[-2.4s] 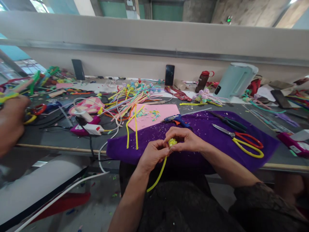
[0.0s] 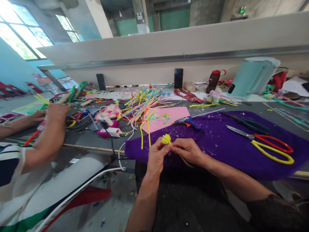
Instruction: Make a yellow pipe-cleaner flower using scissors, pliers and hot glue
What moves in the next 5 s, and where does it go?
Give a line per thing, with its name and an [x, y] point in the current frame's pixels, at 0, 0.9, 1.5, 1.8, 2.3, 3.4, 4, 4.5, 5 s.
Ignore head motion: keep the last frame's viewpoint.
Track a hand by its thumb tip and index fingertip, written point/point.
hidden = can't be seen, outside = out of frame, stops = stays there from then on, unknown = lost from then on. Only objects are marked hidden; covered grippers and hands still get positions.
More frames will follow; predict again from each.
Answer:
yellow pipe-cleaner flower: [167, 140] [166, 141] [177, 144] [175, 141] [172, 139] [166, 127] [168, 128] [162, 140] [162, 139]
left hand: [171, 146]/[171, 143] [170, 147]/[167, 147] [177, 151]/[176, 152] [175, 150]/[175, 147] [171, 145]/[171, 144] [164, 140]/[164, 138] [159, 136]/[160, 145] [159, 143]/[163, 132] [167, 144]/[167, 142]
right hand: [172, 150]/[171, 152] [174, 152]/[171, 149] [176, 160]/[167, 141] [176, 147]/[170, 138] [181, 134]/[173, 134] [169, 138]/[168, 141] [171, 139]/[169, 142] [170, 147]/[169, 153] [169, 146]/[169, 152]

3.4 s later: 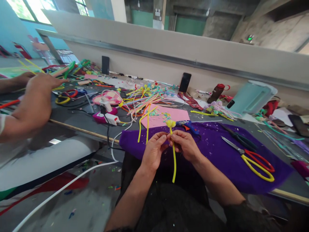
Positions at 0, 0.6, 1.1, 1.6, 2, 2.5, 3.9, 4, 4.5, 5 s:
yellow pipe-cleaner flower: [170, 125] [171, 127] [164, 137] [164, 136] [164, 135] [163, 135] [167, 132] stops
left hand: [166, 137]/[166, 135] [161, 132]/[160, 142] [160, 139]/[164, 129] [168, 142]/[167, 140] [167, 142]/[166, 136] [164, 140]/[166, 132] [169, 138]/[169, 138] [169, 138]/[169, 139] [169, 138]/[171, 135] [168, 138]/[171, 139]
right hand: [171, 136]/[169, 139] [173, 137]/[170, 141] [170, 145]/[168, 151] [170, 144]/[168, 150] [168, 145]/[169, 150] [170, 143]/[169, 150] [169, 142]/[168, 148] [169, 142]/[167, 148] [173, 139]/[171, 144] [173, 139]/[172, 144]

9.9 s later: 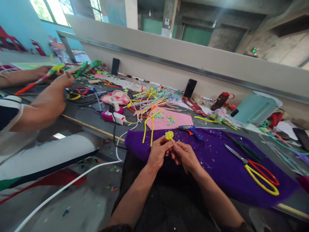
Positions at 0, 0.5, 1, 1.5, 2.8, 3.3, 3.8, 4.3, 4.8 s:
yellow pipe-cleaner flower: [169, 136] [168, 136] [170, 134] [183, 141] [199, 157] [199, 153] [191, 151] [182, 135] [179, 133]
left hand: [174, 142]/[172, 144] [174, 141]/[171, 143] [175, 142]/[171, 143] [186, 150]/[184, 150] [196, 161]/[197, 160] [194, 162]/[194, 161] [190, 156]/[189, 157] [185, 142]/[183, 140] [182, 139]/[181, 137]
right hand: [174, 145]/[171, 152] [174, 145]/[172, 151] [178, 153]/[175, 153] [183, 156]/[181, 156] [203, 168]/[201, 152] [203, 162]/[203, 157] [221, 152]/[220, 151] [219, 155]/[216, 157] [263, 173]/[258, 164]

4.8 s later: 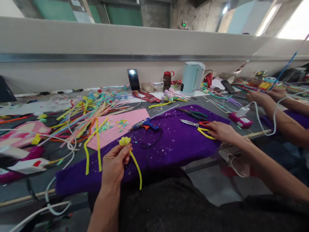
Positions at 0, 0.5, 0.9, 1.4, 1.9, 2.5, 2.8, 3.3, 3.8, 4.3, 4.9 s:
yellow pipe-cleaner flower: [125, 142] [119, 145] [115, 145] stops
scissors with red and yellow handles: [199, 126] [204, 122] [211, 125] [180, 124] [177, 130] [171, 135] [171, 135] [171, 135] [171, 135] [177, 128] [188, 126]
left hand: [130, 147]/[130, 145] [125, 150]/[125, 148] [123, 150]/[123, 148] [122, 150]/[122, 149] [121, 151]/[122, 150] [120, 153]/[122, 152] [121, 153]/[122, 153] [119, 153]/[122, 153] [119, 153]/[122, 152] [122, 151]/[123, 150] [122, 151]/[122, 149]
right hand: [209, 131]/[205, 125] [212, 125]/[206, 115] [224, 128]/[213, 120] [181, 133]/[180, 117] [182, 130]/[180, 124] [138, 144]/[138, 144] [131, 123]/[129, 124] [125, 118]/[123, 117] [123, 114]/[123, 116] [188, 133]/[184, 127] [200, 128]/[200, 128]

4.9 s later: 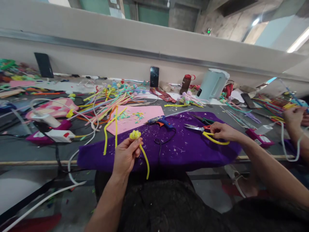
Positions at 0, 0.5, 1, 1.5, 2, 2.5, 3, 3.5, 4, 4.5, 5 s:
yellow pipe-cleaner flower: [135, 135] [136, 134] [143, 129] [150, 142] [150, 143] [149, 142] [147, 143] [147, 144] stops
scissors with red and yellow handles: [205, 131] [196, 129] [177, 133] [171, 154] [171, 154] [171, 154] [170, 154] [183, 152] [178, 163] [174, 160] [174, 161]
left hand: [140, 141]/[140, 139] [140, 140]/[142, 139] [148, 136]/[151, 136] [156, 151]/[157, 154] [155, 152]/[158, 156] [155, 151]/[156, 156] [154, 151]/[155, 155] [152, 150]/[155, 150] [151, 151]/[152, 152] [152, 152]/[154, 154] [152, 152]/[155, 154]
right hand: [215, 136]/[214, 136] [198, 137]/[192, 120] [170, 149]/[171, 127] [164, 170]/[168, 145] [163, 168]/[166, 146] [163, 168]/[166, 146] [165, 166]/[166, 147] [175, 165]/[175, 145] [172, 177]/[171, 156] [166, 172]/[168, 153] [167, 174]/[168, 153]

